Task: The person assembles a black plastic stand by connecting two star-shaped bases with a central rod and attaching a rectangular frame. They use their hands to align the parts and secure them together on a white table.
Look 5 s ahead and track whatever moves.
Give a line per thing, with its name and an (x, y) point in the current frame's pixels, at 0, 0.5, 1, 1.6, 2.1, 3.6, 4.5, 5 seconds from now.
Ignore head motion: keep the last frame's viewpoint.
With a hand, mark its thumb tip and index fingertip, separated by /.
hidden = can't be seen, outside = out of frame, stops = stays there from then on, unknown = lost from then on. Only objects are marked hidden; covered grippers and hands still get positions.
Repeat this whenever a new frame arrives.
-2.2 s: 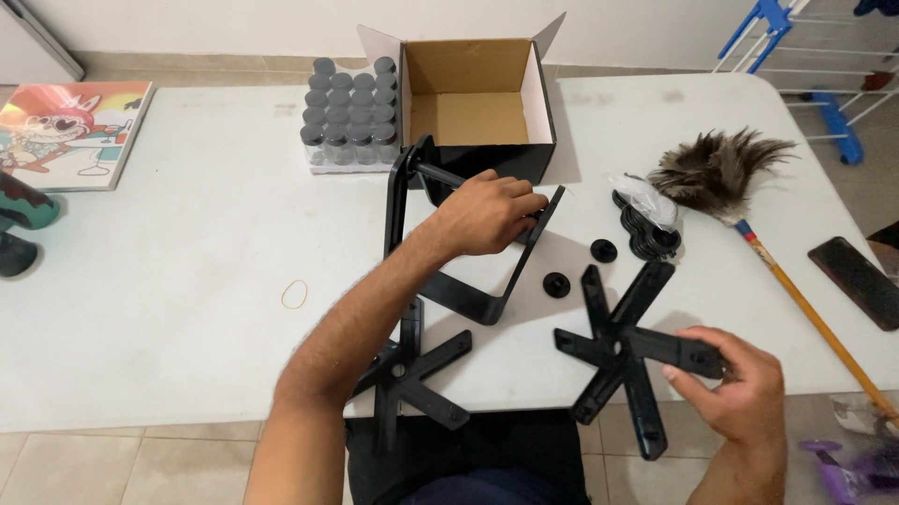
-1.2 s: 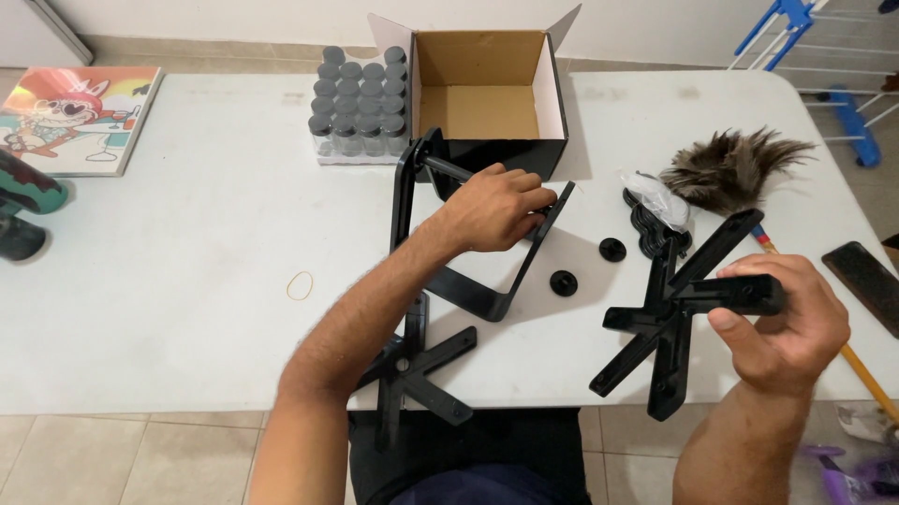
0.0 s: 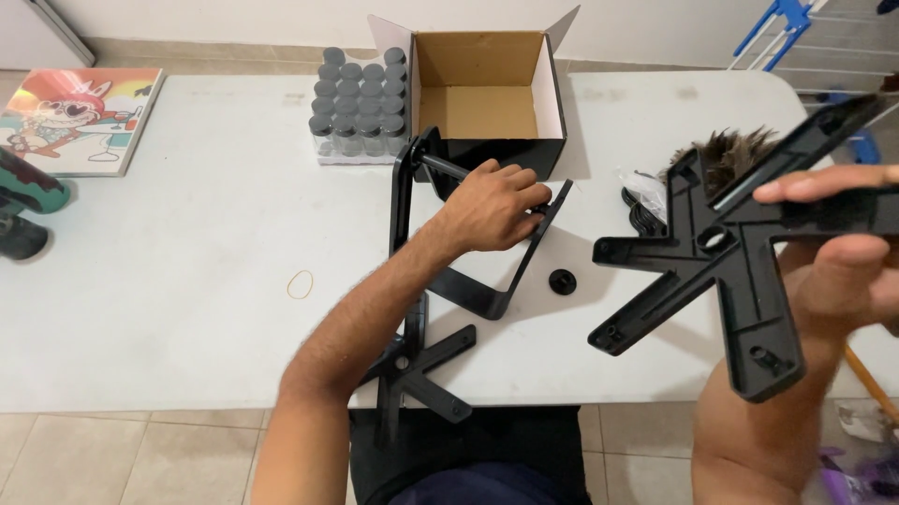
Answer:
black six-armed star base: (716, 241) (642, 176) (674, 229) (679, 191) (621, 161) (634, 107) (561, 129) (556, 129)
black plastic rod: (485, 185) (482, 184) (485, 185) (485, 185) (483, 179) (483, 154) (479, 151) (475, 150)
black U-shaped frame: (445, 187) (445, 187) (445, 187) (445, 187) (443, 185) (504, 217) (497, 220) (497, 220)
left hand: (536, 215)/(534, 204) (527, 206)/(533, 202) (543, 213)/(538, 201) (544, 219)/(533, 200) (525, 208)/(530, 190) (506, 159)/(529, 149) (495, 159)/(529, 134) (488, 160)/(537, 134)
right hand: (848, 250)/(805, 200) (757, 128)/(760, 76) (764, 151)/(737, 109) (804, 115)/(783, 81) (722, 90)/(723, 57) (749, 26)/outside (586, 62)/(584, 27) (589, 66)/(588, 27)

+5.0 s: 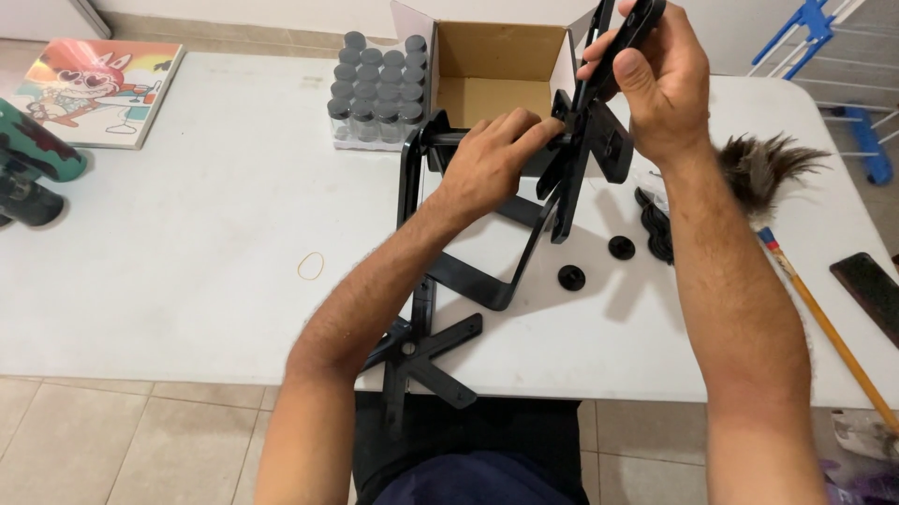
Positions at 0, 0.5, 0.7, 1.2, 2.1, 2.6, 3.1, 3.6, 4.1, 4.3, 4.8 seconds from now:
black six-armed star base: (582, 119) (573, 127) (569, 136) (560, 142) (559, 158) (557, 156) (560, 152) (558, 160) (557, 165) (555, 165) (547, 163)
black plastic rod: (494, 139) (490, 138) (490, 140) (487, 142) (484, 152) (482, 153) (479, 168) (479, 171) (478, 175) (478, 172) (470, 173)
black U-shaped frame: (468, 281) (468, 281) (468, 281) (463, 276) (458, 274) (460, 272) (458, 281) (455, 274) (455, 267) (438, 277) (438, 277)
black U-shaped frame: (514, 209) (514, 209) (514, 209) (504, 205) (496, 203) (492, 200) (453, 202) (443, 185) (426, 167) (398, 179) (398, 179)
left hand: (506, 150)/(558, 125) (502, 146)/(552, 118) (500, 156)/(556, 125) (510, 154)/(543, 129) (522, 154)/(543, 148) (520, 159)/(545, 152) (532, 170)/(544, 152) (533, 176)/(543, 163) (533, 180)/(536, 173) (533, 181)/(536, 172) (534, 177)/(537, 159)
right hand: (622, 55)/(621, 16) (609, 69)/(607, 29) (597, 75)/(601, 35) (564, 79)/(572, 42) (553, 175)/(569, 153) (519, 207)/(558, 137) (545, 194)/(564, 145) (537, 204)/(563, 163) (528, 201)/(559, 169) (522, 204)/(557, 168) (517, 218)/(548, 164)

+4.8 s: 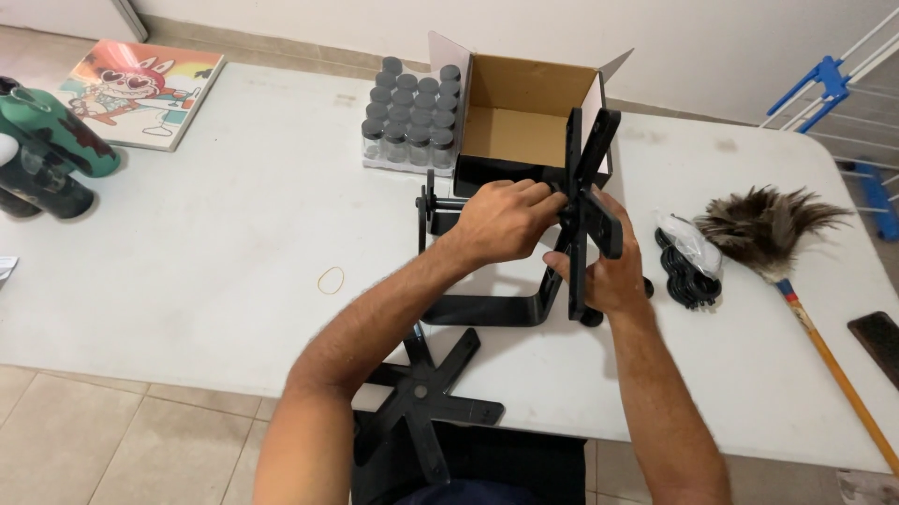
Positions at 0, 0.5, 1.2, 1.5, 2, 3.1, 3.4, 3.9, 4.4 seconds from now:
black six-armed star base: (576, 202) (565, 201) (548, 191) (548, 195) (547, 200) (536, 211) (538, 210) (543, 214) (550, 205)
black plastic rod: (497, 205) (488, 199) (472, 196) (473, 195) (475, 195) (464, 203) (472, 204) stops
black U-shaped frame: (482, 310) (482, 310) (482, 310) (482, 310) (453, 318) (433, 317) (440, 318) (447, 319) (435, 327)
black U-shaped frame: (471, 224) (471, 224) (471, 224) (471, 224) (436, 220) (451, 224) (463, 228) (437, 222) (399, 229)
left hand: (561, 215)/(565, 197) (548, 211)/(552, 196) (537, 206)/(532, 189) (537, 209)/(532, 191) (516, 211)/(524, 183) (391, 194)/(393, 165) (422, 195)/(441, 176) (530, 225)/(535, 208) (538, 222)/(540, 207)
right hand: (541, 254)/(576, 203) (546, 259)/(563, 190) (543, 223)/(552, 168) (532, 245)/(544, 156) (531, 242)/(551, 159) (513, 259)/(545, 178) (513, 256)/(543, 181) (532, 264)/(546, 180) (539, 257)/(553, 182)

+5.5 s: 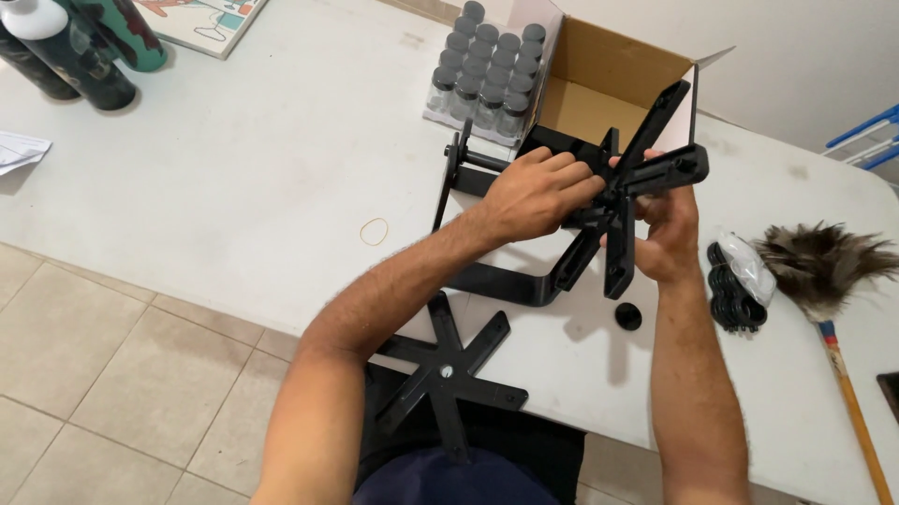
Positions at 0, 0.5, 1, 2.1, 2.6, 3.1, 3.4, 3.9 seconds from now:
black six-armed star base: (615, 192) (593, 205) (572, 191) (567, 184) (564, 205) (559, 211) (559, 210) (560, 217)
black plastic rod: (531, 177) (522, 168) (509, 157) (507, 150) (508, 162) (500, 165) stops
black U-shaped frame: (494, 282) (482, 274) (470, 263) (462, 259) (449, 259) (447, 261) (450, 263) (454, 268)
black U-shaped frame: (492, 187) (487, 179) (474, 168) (466, 159) (498, 182) (493, 183) stops
left hand: (594, 199)/(596, 184) (580, 187)/(578, 186) (562, 181)/(567, 177) (552, 180)/(557, 169) (451, 143)/(467, 114) (431, 120)/(449, 107) (423, 118)/(443, 109) (423, 124)/(444, 117)
right hand: (596, 230)/(644, 156) (629, 204)/(646, 125) (539, 239)/(601, 160) (515, 228)/(597, 165) (523, 224)/(589, 173) (520, 233)/(585, 186) stops

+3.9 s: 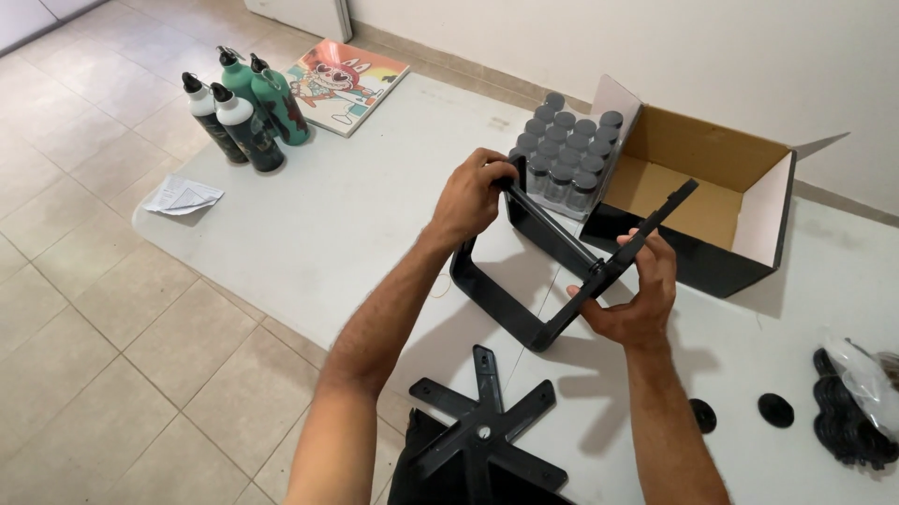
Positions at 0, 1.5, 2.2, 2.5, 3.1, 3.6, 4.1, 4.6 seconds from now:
black six-armed star base: (607, 272) (647, 249) (684, 258) (752, 249) (772, 244) (735, 386) (763, 436) (764, 433)
black six-armed star base: (485, 432) (485, 432) (485, 432) (485, 432) (485, 432) (489, 387) (501, 358) (493, 427)
black plastic rod: (552, 226) (575, 208) (585, 243) (553, 365) (553, 365) (556, 364) (580, 352) (580, 352)
black U-shaped frame: (499, 303) (502, 312) (506, 323) (525, 323) stops
left hand: (497, 184)/(515, 179) (502, 180)/(506, 154) (495, 200)/(501, 168) (482, 223)/(471, 182) (463, 346)/(440, 270) (481, 430)/(504, 381) (498, 396)/(515, 343) (588, 407)/(594, 405)
right hand: (570, 282)/(634, 241) (588, 272)/(682, 219) (690, 263)/(687, 226) (731, 268)/(730, 219) (772, 277)/(752, 212) (772, 437)/(716, 362) (794, 481)/(752, 420) (796, 482)/(757, 413)

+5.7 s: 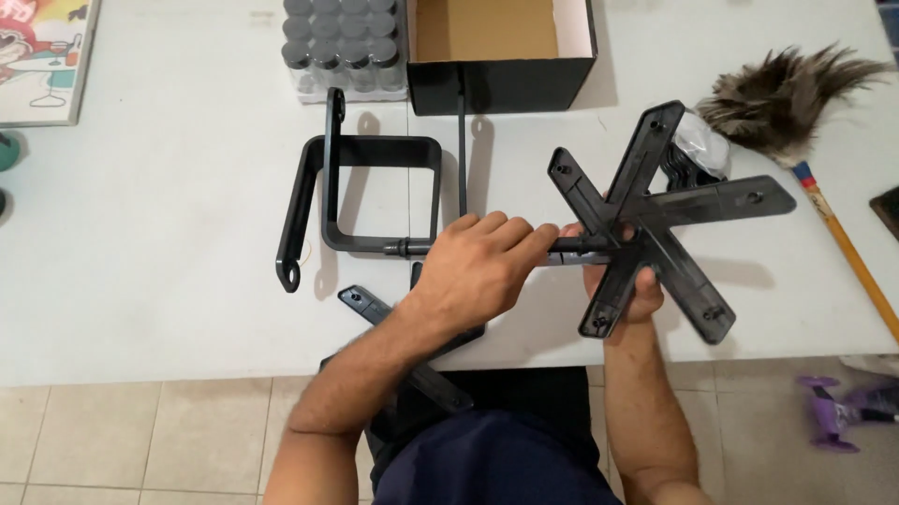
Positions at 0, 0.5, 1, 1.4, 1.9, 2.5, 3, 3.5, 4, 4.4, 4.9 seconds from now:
black six-armed star base: (628, 233) (608, 229) (596, 229) (597, 226) (587, 225) (587, 223) (575, 224) (565, 220) (562, 209) (552, 208) (520, 192)
black plastic rod: (506, 245) (492, 236) (479, 239) (472, 234) (465, 235) (464, 234) (456, 237) (449, 228) (443, 221) (440, 212) (442, 184)
left hand: (542, 245)/(557, 226) (543, 236)/(548, 220) (526, 235)/(545, 219) (516, 230)/(538, 217) (523, 236)/(537, 218) (521, 238)/(538, 214) (518, 242)/(531, 217) (509, 233)/(522, 211) (501, 221)/(516, 197) (502, 223)/(515, 195) (485, 198)/(472, 203)
right hand: (651, 272)/(619, 225) (635, 236)/(608, 178) (616, 264)/(595, 198) (606, 253)/(591, 174) (583, 259)/(576, 171) (564, 262)/(568, 167) (547, 268)/(559, 167) (537, 278)/(555, 173) (523, 266)/(545, 156) (518, 274)/(544, 160) (543, 238)/(562, 161)

